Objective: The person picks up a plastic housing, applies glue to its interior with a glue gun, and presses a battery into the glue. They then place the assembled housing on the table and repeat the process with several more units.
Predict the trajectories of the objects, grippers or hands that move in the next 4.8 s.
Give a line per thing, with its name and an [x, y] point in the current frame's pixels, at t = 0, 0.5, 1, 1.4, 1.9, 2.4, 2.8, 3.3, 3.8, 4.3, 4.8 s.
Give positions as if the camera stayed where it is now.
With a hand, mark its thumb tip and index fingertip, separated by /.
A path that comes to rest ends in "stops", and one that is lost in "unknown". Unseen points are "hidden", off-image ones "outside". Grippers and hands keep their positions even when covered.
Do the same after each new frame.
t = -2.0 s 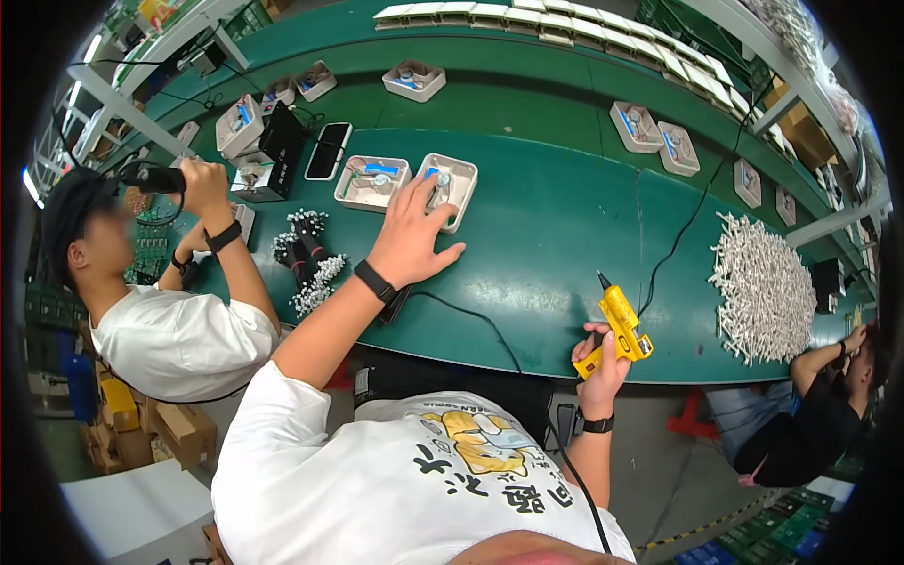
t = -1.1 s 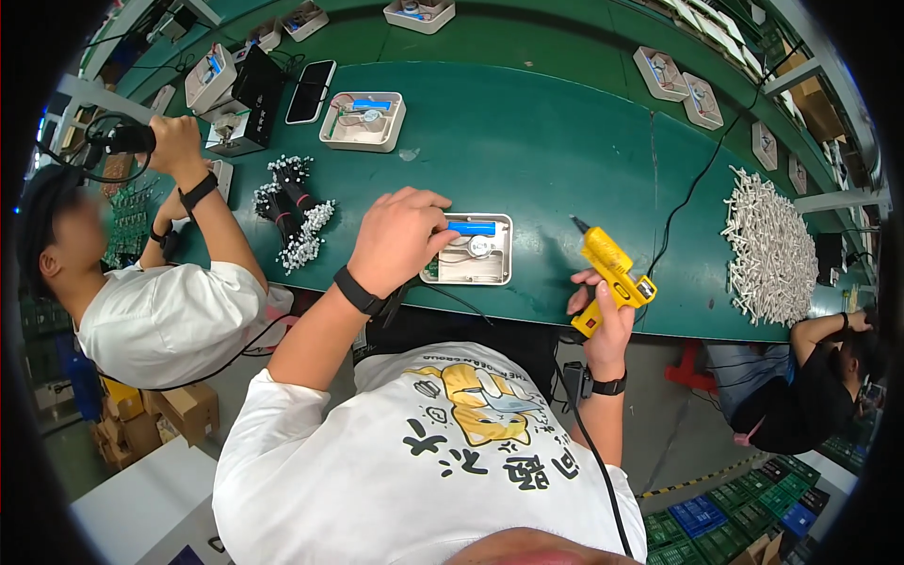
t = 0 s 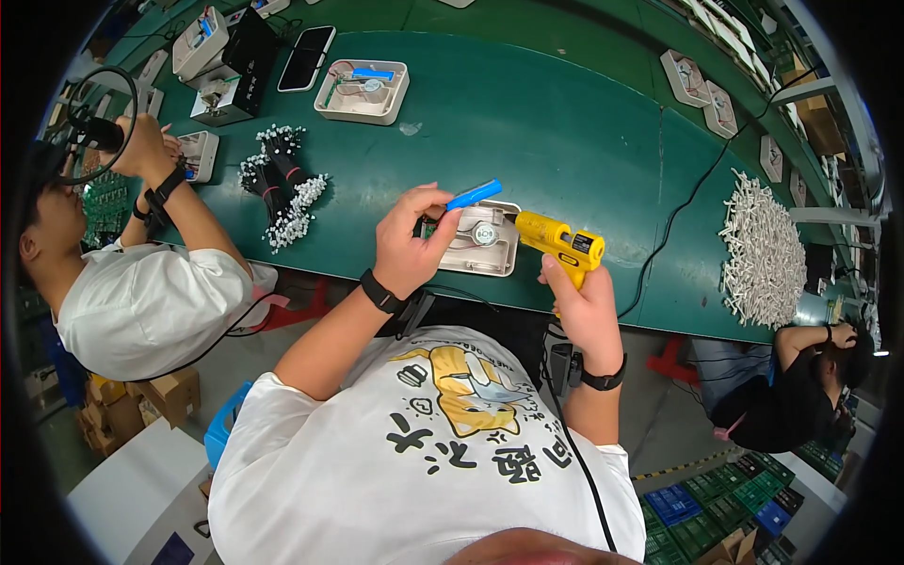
yellow hot glue gun: [558, 240] [556, 247] [562, 236] [565, 235] [570, 243] [562, 248] [532, 242] [531, 231] [623, 255] stops
white plastic housing: [473, 237] [473, 237] [473, 237] [473, 237] [473, 237] [473, 237] [473, 237] [464, 236] [523, 196] [694, 74] [694, 74]
blue cylindrical battery: [473, 195] [484, 212] [480, 213] [480, 211] [477, 217] [482, 210] [469, 202] [452, 207] [536, 169] [688, 63] [688, 63]
white plastic housing: outside outside outside outside outside outside outside outside outside outside [545, 2]
left hand: [456, 210]/[448, 201] [466, 214]/[471, 198] [466, 208]/[468, 187] [474, 213]/[470, 198] [483, 215]/[477, 204] [480, 216]/[476, 203] [447, 220]/[474, 198] [445, 222]/[476, 199] [463, 179]/[481, 171] [552, 56]/[553, 31] [526, 31]/[496, 4]
right hand: [544, 259]/[539, 259] [546, 266]/[544, 267] [548, 254]/[544, 257] [552, 252]/[548, 258] [557, 262]/[552, 267] [549, 269]/[546, 275] [523, 260]/[523, 258] [514, 250]/[514, 253] [617, 268]/[602, 266] stops

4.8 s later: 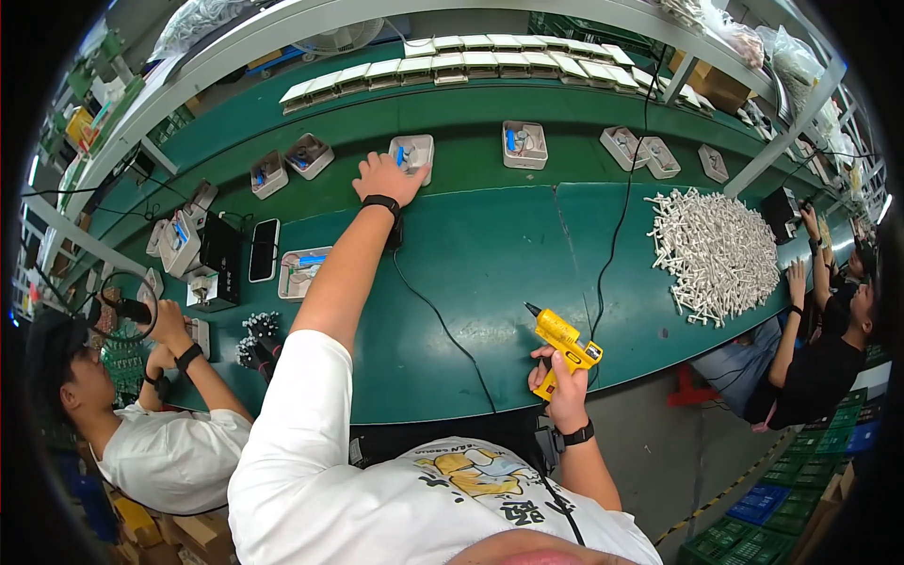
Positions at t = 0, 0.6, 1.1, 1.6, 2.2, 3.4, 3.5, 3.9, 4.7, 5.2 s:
yellow hot glue gun: [565, 339] [566, 339] [561, 343] [519, 363] [462, 363] [515, 361] [512, 360] [511, 362] [490, 371] [478, 371]
white plastic housing: [411, 157] [448, 329] [436, 376] stops
blue cylindrical battery: [400, 154] [449, 315] [439, 360] [445, 362] [400, 334] [441, 359] stops
left hand: [421, 177]/[391, 160] [433, 352]/[428, 298] [432, 363]/[429, 354] [432, 368]/[429, 356] [407, 349]/[401, 338] [433, 357]/[426, 347] [431, 352]/[425, 342] [434, 354]/[431, 347] [417, 364]/[433, 347] [412, 371]/[434, 346]
right hand: [556, 353]/[544, 352] [560, 354]/[547, 353] [556, 358]/[543, 356] [519, 382]/[504, 381] [461, 381]/[463, 374] [508, 380]/[507, 380] [503, 379]/[504, 379] [502, 380]/[505, 378] [483, 387]/[484, 385] [472, 391]/[474, 387]

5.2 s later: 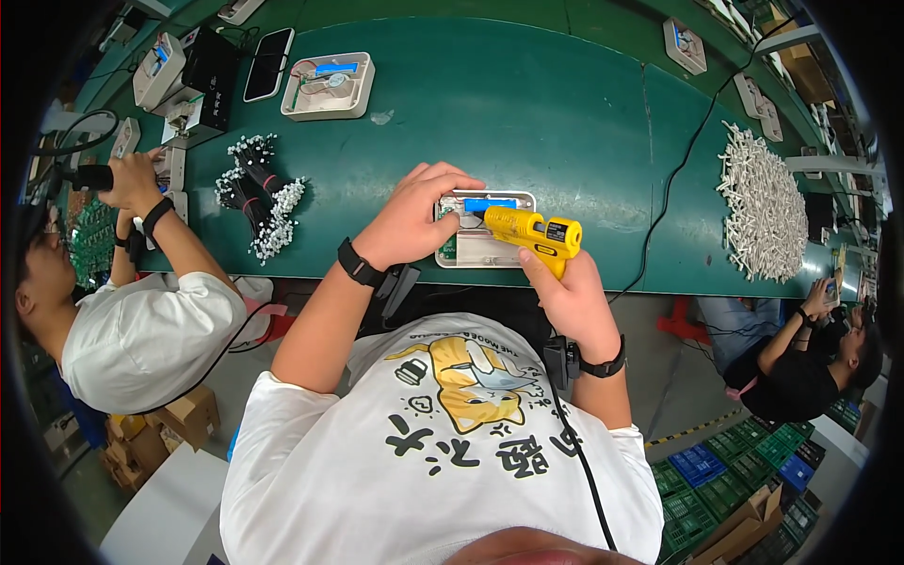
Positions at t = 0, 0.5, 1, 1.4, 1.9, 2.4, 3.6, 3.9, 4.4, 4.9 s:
yellow hot glue gun: [533, 232] [571, 222] [620, 231] [626, 234] [622, 233] [618, 240] [631, 230] stops
white plastic housing: [484, 230] [487, 233] [486, 233] [510, 193] [708, 51] stops
blue cylindrical battery: [489, 205] [487, 207] [489, 208] [516, 171] [704, 41] stops
white plastic housing: outside outside outside outside outside outside [366, 253] [341, 206] [352, 206] [352, 206]
blue cylindrical battery: outside outside outside outside outside hidden [369, 227] [345, 180] stops
white plastic housing: outside outside outside outside outside outside [375, 169] [347, 132] stops
left hand: [447, 216]/[481, 190] [462, 209]/[480, 193] [464, 209]/[481, 194] [462, 163]/[467, 159] outside outside [348, 221]/[340, 205] [321, 176]/[313, 165] unknown
right hand: [523, 255]/[521, 250] [557, 243]/[546, 241] [611, 245]/[595, 242] [616, 248]/[601, 242] [608, 248]/[595, 240] [606, 252]/[594, 246] [620, 243]/[607, 236] [621, 241]/[606, 233] stops

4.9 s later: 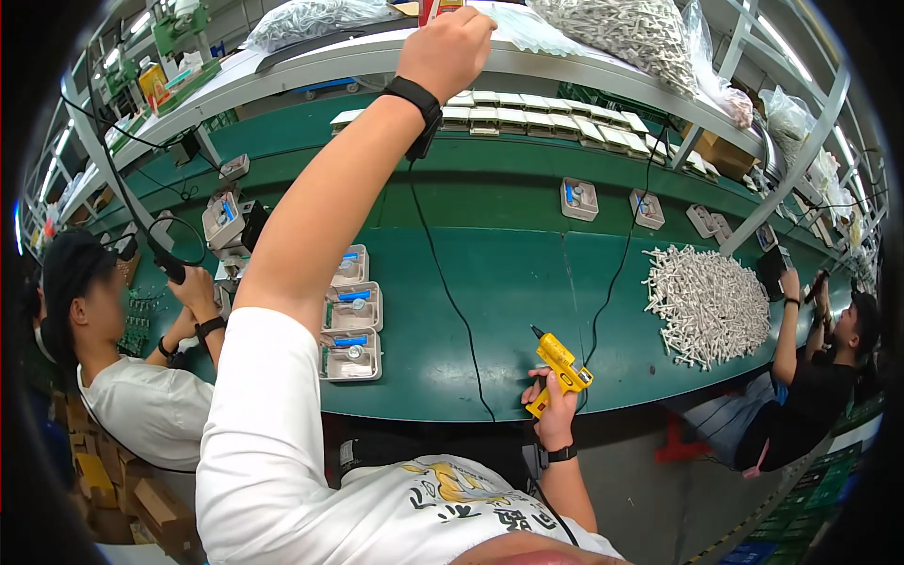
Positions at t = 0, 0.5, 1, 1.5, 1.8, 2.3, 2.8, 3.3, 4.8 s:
yellow hot glue gun: [561, 363] [561, 360] [561, 362] [540, 309] [540, 308] [528, 318] [583, 305] [523, 363] [455, 377]
white plastic housing: [349, 355] [349, 355] [349, 355] [349, 355] [349, 355] [349, 355] [346, 355] [420, 385] [428, 382]
blue cylindrical battery: [350, 342] [350, 342] [350, 342] [350, 342] [350, 342] [350, 342] [348, 343] [424, 371] [401, 355]
translucent glue stick: hidden hidden [437, 236] [483, 362] [479, 365] [467, 371] [675, 347] [602, 381] [568, 370]
left hand: [488, 38]/[491, 32] [486, 36]/[489, 23] [335, 256]/[280, 221] [470, 378]/[471, 379] [474, 378]/[471, 400] [469, 374]/[464, 408] [348, 389]/[342, 378] [408, 385]/[402, 378] [401, 371]/[397, 358]
right hand: [552, 373]/[540, 371] [551, 370]/[538, 368] [552, 375]/[541, 372] [524, 343]/[536, 319] [525, 341]/[542, 315] [515, 342]/[533, 316] [569, 320]/[565, 316] [520, 383]/[510, 377] [453, 392]/[453, 387]

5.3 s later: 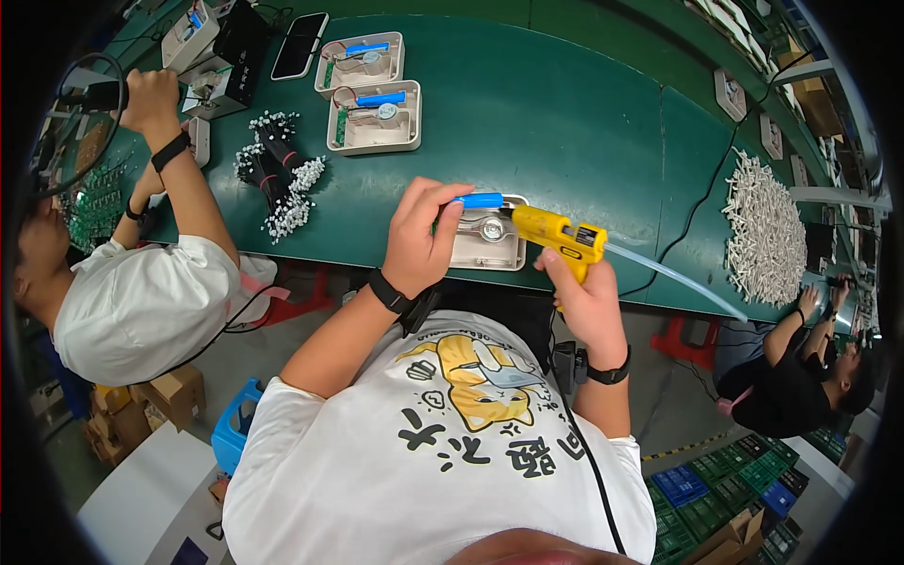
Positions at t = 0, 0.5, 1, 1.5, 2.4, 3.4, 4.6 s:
yellow hot glue gun: [557, 233] [565, 239] [568, 232] [573, 237] [523, 230] [630, 243] [636, 242]
white plastic housing: [482, 233] [482, 233] [482, 233] [482, 233] [482, 233] [481, 229] [675, 51]
blue cylindrical battery: [477, 201] [488, 208] [489, 208] [486, 203] [469, 198] [491, 204] [667, 40]
translucent glue stick: [681, 280] [688, 288] [681, 275] [691, 286] [654, 255] [684, 305] [673, 312]
left hand: [457, 204]/[462, 189] [472, 210]/[470, 199] [468, 201]/[465, 191] [465, 203]/[473, 192] [445, 218]/[477, 190] [448, 202]/[460, 189] [521, 1]/outside
right hand: [545, 253]/[539, 254] [554, 260]/[552, 261] [560, 244]/[549, 254] [562, 251]/[555, 264] [515, 254]/[511, 265] [621, 253]/[603, 249] [628, 255]/[613, 247]

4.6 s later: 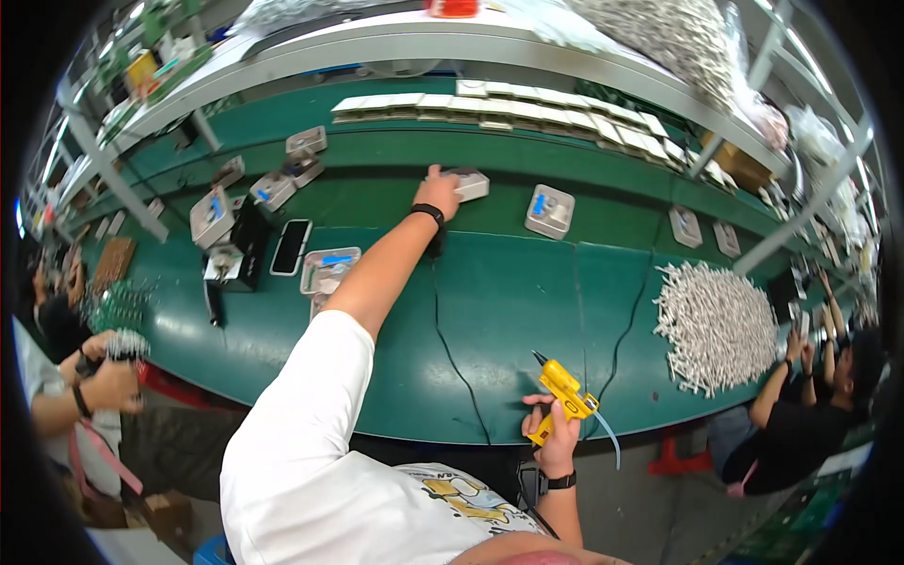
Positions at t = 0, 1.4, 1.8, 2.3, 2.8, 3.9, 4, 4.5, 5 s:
yellow hot glue gun: [565, 388] [522, 398] [454, 379] [498, 389] [494, 393] [497, 395] [498, 394] [459, 389] [455, 383]
translucent glue stick: [613, 436] [595, 425] [569, 388] [605, 409] [601, 408] [595, 408] [597, 409] [567, 398] [570, 397]
white plastic housing: [463, 184] [420, 387] stops
left hand: [457, 199]/[456, 188] [410, 371]/[400, 369] [403, 369]/[396, 368] [411, 372]/[404, 370] [417, 374]/[409, 374] [417, 369]/[425, 360] [417, 369]/[425, 360] [409, 379]/[425, 360] [417, 393]/[420, 353]
right hand: [558, 401]/[545, 398] [517, 411]/[503, 407] [449, 401]/[449, 401] [487, 405]/[484, 413] [486, 410]/[488, 425] [491, 409]/[488, 420] [491, 411]/[489, 422] [453, 405]/[453, 415] [454, 396]/[450, 396]

